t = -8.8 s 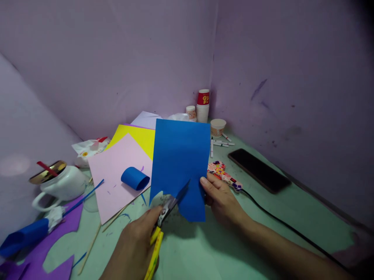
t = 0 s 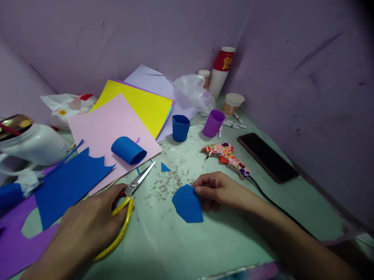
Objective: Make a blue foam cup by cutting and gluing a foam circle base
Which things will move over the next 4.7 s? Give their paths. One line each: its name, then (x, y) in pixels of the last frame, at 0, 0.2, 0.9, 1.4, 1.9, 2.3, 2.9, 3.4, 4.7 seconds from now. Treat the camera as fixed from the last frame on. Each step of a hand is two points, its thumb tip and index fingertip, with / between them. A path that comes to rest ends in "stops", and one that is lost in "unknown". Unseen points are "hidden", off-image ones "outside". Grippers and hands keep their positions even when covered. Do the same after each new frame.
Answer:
blue foam circle: (188, 204) (191, 209) (203, 206) (194, 206) (200, 205) stops
wide blue foam tube: (129, 151) (129, 151) (129, 151) (130, 151) (132, 152) (135, 155) (214, 192) (240, 205) (214, 195)
right hand: (193, 191)/(193, 193) (195, 193)/(198, 197) (214, 195)/(211, 192) (211, 224)/(198, 192) (209, 194)/(202, 188) (210, 187)/(204, 178) (214, 199)/(210, 171) (217, 210)/(223, 180) (205, 217)/(207, 178)

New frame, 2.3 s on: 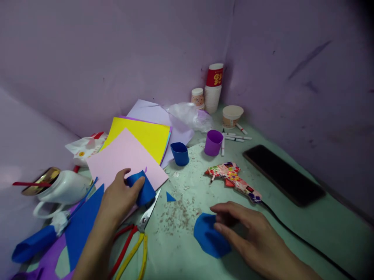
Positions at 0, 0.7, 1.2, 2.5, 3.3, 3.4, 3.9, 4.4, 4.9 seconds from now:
blue foam circle: (211, 235) (222, 242) stops
wide blue foam tube: (141, 189) (221, 227) (251, 243) (223, 228) (212, 253) (219, 264) (243, 232) (244, 275) (227, 256)
left hand: (144, 175)/(130, 170) (194, 227)/(199, 207) (197, 257)/(209, 261) (196, 250)/(197, 231) (206, 242)/(207, 240) (211, 248)/(213, 248) (218, 260)/(210, 256) outside/(214, 248) outside/(229, 270)
right hand: (215, 224)/(208, 212) (219, 240)/(211, 207) (225, 251)/(227, 217) (210, 265)/(212, 211) (250, 279)/(230, 220) outside/(231, 243) outside/(231, 222) outside/(240, 263) outside/(216, 227)

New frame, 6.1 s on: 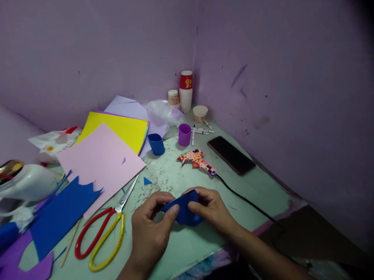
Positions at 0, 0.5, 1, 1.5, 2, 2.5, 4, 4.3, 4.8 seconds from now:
wide blue foam tube: (183, 208) (182, 203) (185, 204) (210, 210) (193, 211) (189, 209) (197, 202) (203, 200) (194, 209)
left hand: (176, 204)/(173, 205) (179, 196)/(175, 193) (177, 203)/(170, 193) (183, 231)/(188, 224) (181, 234)/(189, 233) (177, 230)/(187, 229) (203, 205)/(191, 186) (208, 219)/(194, 178) (160, 204)/(154, 175)
right hand: (186, 206)/(183, 200) (185, 203)/(181, 192) (187, 227)/(185, 181) (205, 222)/(209, 191) (199, 220)/(190, 195) (195, 220)/(186, 193) (215, 205)/(213, 188) (194, 224)/(186, 187) (198, 222)/(185, 195)

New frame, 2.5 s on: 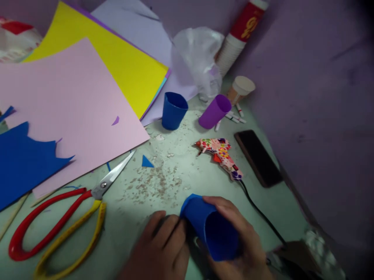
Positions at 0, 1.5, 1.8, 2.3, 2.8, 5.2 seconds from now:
wide blue foam tube: (212, 227) (229, 224) (243, 228) (214, 225) (214, 225) (207, 223)
left hand: (185, 249)/(192, 241) (234, 229)/(218, 193) (243, 256)/(232, 186) (194, 249)/(179, 173) (155, 219)/(167, 212) (179, 225)/(177, 187)
right hand: (209, 235)/(215, 206) (244, 226)/(247, 203) (219, 257)/(221, 201) (209, 236)/(204, 201) (209, 237)/(207, 206) (257, 204)/(259, 199)

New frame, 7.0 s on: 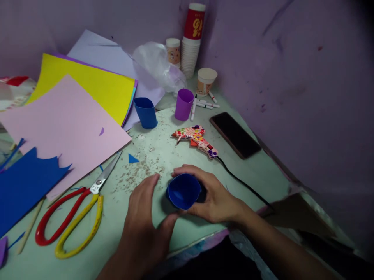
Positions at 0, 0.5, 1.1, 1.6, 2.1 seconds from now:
wide blue foam tube: (184, 192) (175, 186) (189, 192) (179, 198) (182, 198)
left hand: (166, 209)/(154, 178) (172, 197)/(158, 172) (173, 208)/(166, 172) (144, 212)/(156, 203) unknown
right hand: (179, 214)/(174, 176) (197, 225)/(204, 139) (188, 223)/(187, 153) (178, 216)/(174, 171) (179, 220)/(168, 176)

